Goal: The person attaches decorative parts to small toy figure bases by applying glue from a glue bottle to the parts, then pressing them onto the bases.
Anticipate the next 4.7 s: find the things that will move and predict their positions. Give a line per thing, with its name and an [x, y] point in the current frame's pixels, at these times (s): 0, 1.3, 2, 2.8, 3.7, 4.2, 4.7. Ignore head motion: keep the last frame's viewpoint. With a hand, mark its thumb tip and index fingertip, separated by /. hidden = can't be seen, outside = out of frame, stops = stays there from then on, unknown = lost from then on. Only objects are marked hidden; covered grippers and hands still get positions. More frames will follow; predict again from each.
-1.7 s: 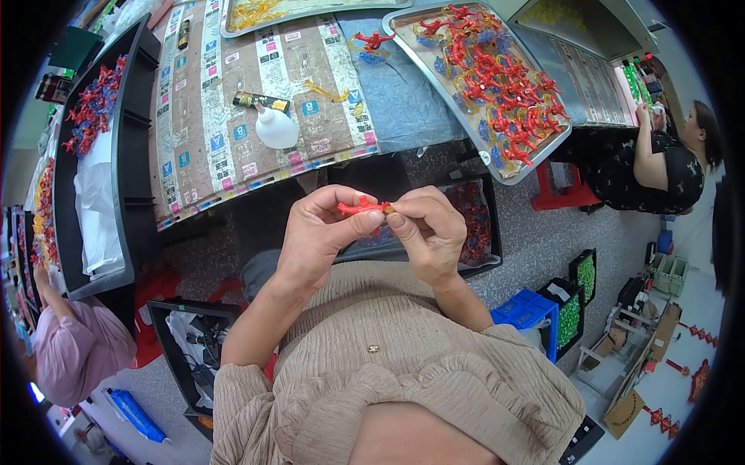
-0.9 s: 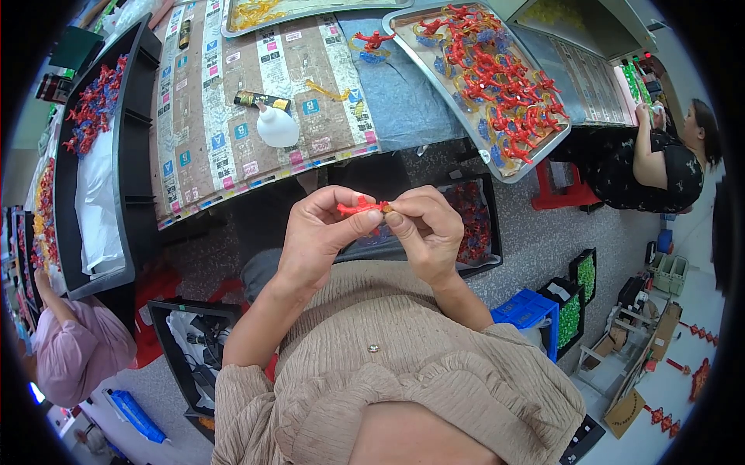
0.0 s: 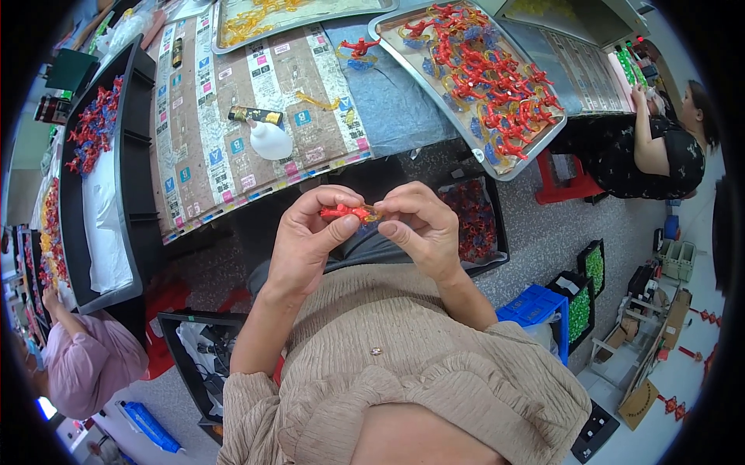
red toy figure on blue base with yellow trim: [350, 214] [346, 227] [346, 228] [355, 236] [356, 256] stops
left hand: [359, 223]/[355, 204] [347, 243]/[347, 184] [346, 242]/[350, 218] [346, 240]/[360, 233] [341, 251]/[358, 252] [345, 255]/[364, 258] [358, 272]/[364, 256]
right hand: [379, 232]/[380, 210] [363, 239]/[367, 226] [365, 241]/[370, 228] [363, 248]/[374, 239] [363, 269]/[370, 258] [366, 274]/[373, 264] [369, 263]/[374, 255]

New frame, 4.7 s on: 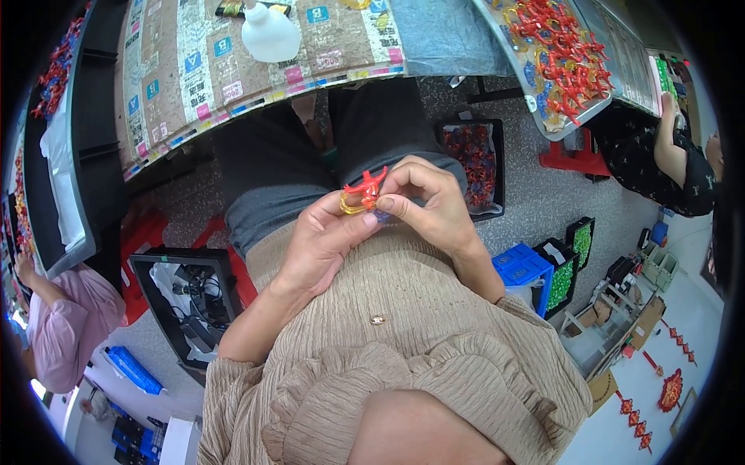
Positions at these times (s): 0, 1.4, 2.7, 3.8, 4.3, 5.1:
red toy figure on blue base with yellow trim: [369, 193] [361, 185] [331, 181] [329, 163] [318, 158] [329, 143]
curved translucent yellow decorative piece: hidden hidden hidden outside outside [359, 119]
left hand: [366, 214]/[376, 193] [338, 192]/[361, 173] [315, 193]/[336, 166] [307, 174]/[332, 148] [298, 174]/[321, 143] [314, 175]/[332, 128]
right hand: [380, 203]/[388, 194] outside outside outside outside [397, 143]/[389, 125]

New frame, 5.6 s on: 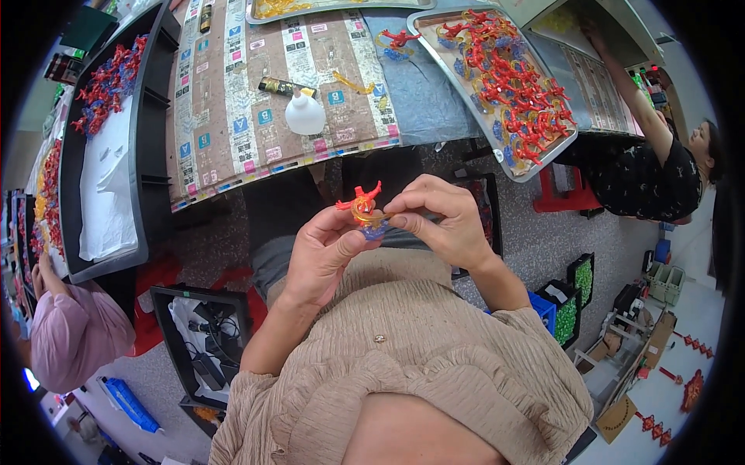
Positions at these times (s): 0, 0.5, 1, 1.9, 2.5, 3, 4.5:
red toy figure on blue base with yellow trim: [365, 209] [374, 210] [377, 210] [379, 217] [382, 222] [382, 222] [375, 192]
curved translucent yellow decorative piece: [369, 217] [373, 217] [368, 218] [367, 224] [368, 228] [368, 230] [378, 202]
left hand: [359, 236]/[363, 207] [367, 233]/[372, 209] [372, 232]/[374, 209] [377, 238]/[381, 212] [377, 245]/[381, 219] [386, 249]/[386, 227] [365, 210]/[365, 189]
right hand: [394, 223]/[391, 207] [401, 224]/[398, 208] [401, 226]/[398, 211] [398, 229]/[398, 218] [394, 237]/[398, 226] [393, 241]/[398, 232] [375, 210]/[380, 207]

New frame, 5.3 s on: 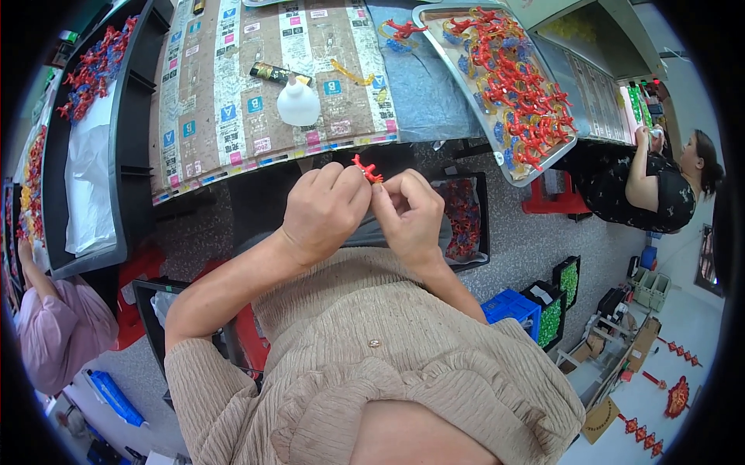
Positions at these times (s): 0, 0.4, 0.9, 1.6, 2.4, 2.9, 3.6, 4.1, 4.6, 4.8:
red toy figure on blue base with yellow trim: [368, 173] [365, 176] [307, 188] [286, 202] [309, 212] [312, 212] [328, 203] [335, 201] stops
curved translucent yellow decorative piece: hidden hidden [287, 186] [278, 207] [292, 206] [294, 206] [311, 206] [317, 204] stops
white glue bottle: [298, 103] [298, 103] [298, 103] [408, 171] [412, 219] [408, 219] [420, 217] [417, 214] [425, 218] [426, 213]
left hand: [360, 196]/[360, 183] [349, 200]/[351, 187] [313, 199]/[309, 187] [273, 211]/[292, 185] [308, 224]/[319, 204] [310, 223]/[322, 202] [330, 223]/[331, 196] [335, 221]/[338, 196] [337, 218]/[339, 201] [335, 219]/[330, 200]
right hand: [380, 187]/[388, 193] [372, 198]/[373, 186] [341, 127]/[351, 98] [386, 200]/[397, 144] [390, 248]/[411, 204] [386, 245]/[406, 203] [395, 243]/[418, 202] [394, 239]/[416, 197] [398, 243]/[422, 199] [401, 240]/[426, 196]

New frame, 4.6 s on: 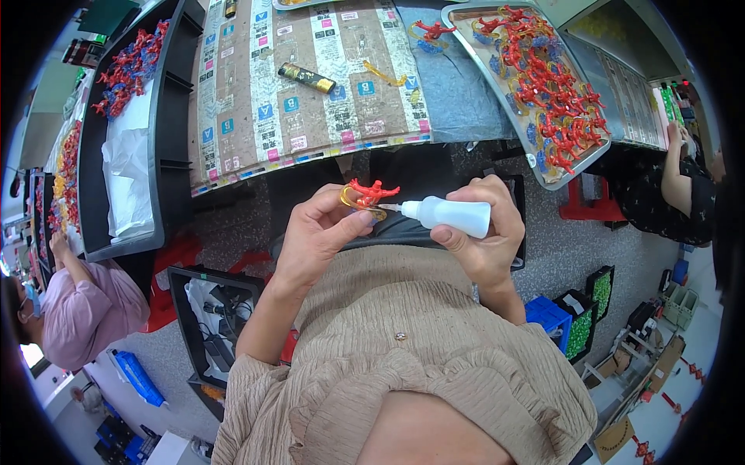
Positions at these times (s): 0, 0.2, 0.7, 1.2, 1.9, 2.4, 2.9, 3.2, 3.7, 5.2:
red toy figure on blue base with yellow trim: [369, 198] [368, 196] [361, 189] [363, 190] [343, 191] [345, 186] [379, 193] [383, 196] [384, 194] [420, 199]
curved translucent yellow decorative piece: [352, 200] [353, 200] [357, 200] [361, 202] [334, 200] [327, 190] [372, 208] hidden hidden [419, 211]
white glue bottle: [453, 216] [454, 212] [448, 213] [442, 213] [419, 147] [354, 98] stops
left hand: [369, 214]/[371, 198] [368, 216]/[363, 197] [348, 205]/[348, 184] [346, 206]/[350, 185] [344, 204]/[338, 185] [347, 199]/[347, 179] [377, 212]/[368, 186] [381, 220]/[373, 196] [382, 220]/[373, 196] [399, 228]/[407, 199]
right hand: [426, 241]/[451, 198] [428, 237]/[455, 195] [422, 232]/[450, 195] [417, 229]/[443, 197] [402, 160]/[420, 130] [365, 113]/[376, 80] [374, 216]/[371, 181] [377, 214]/[370, 187] [380, 213]/[369, 187] [453, 206]/[455, 193]

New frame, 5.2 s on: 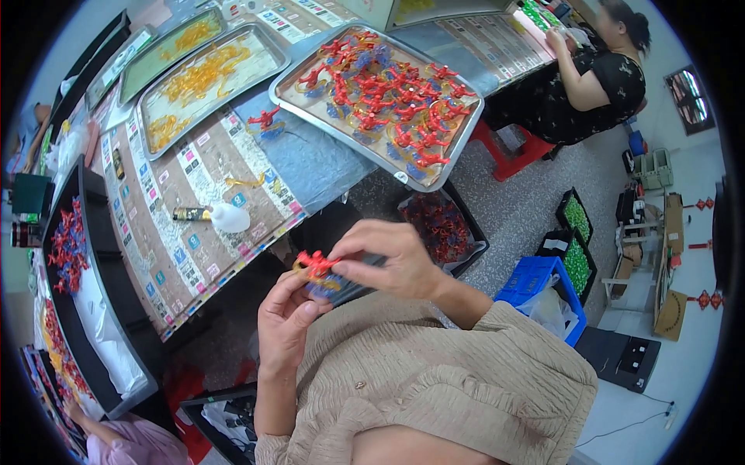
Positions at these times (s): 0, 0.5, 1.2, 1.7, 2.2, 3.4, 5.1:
red toy figure on blue base with yellow trim: [318, 271] [436, 52] hidden hidden hidden hidden hidden
white glue bottle: [231, 217] [231, 217] [231, 217] [231, 217] [231, 217] [282, 270] [326, 257]
red toy figure on blue base: hidden hidden hidden [99, 230] [70, 274] [228, 303] [256, 291]
left hand: [315, 302]/[314, 273] [298, 310]/[298, 290] [86, 327]/[86, 316] [110, 237]/[102, 232] [63, 274]/[69, 267] [234, 312]/[231, 286] [272, 304]/[257, 284]
right hand: [345, 264]/[339, 253] [446, 59]/[447, 54] [445, 83]/[441, 75] [419, 207]/[416, 198] [365, 236]/[361, 227] [280, 280]/[266, 219] [324, 273]/[332, 233]

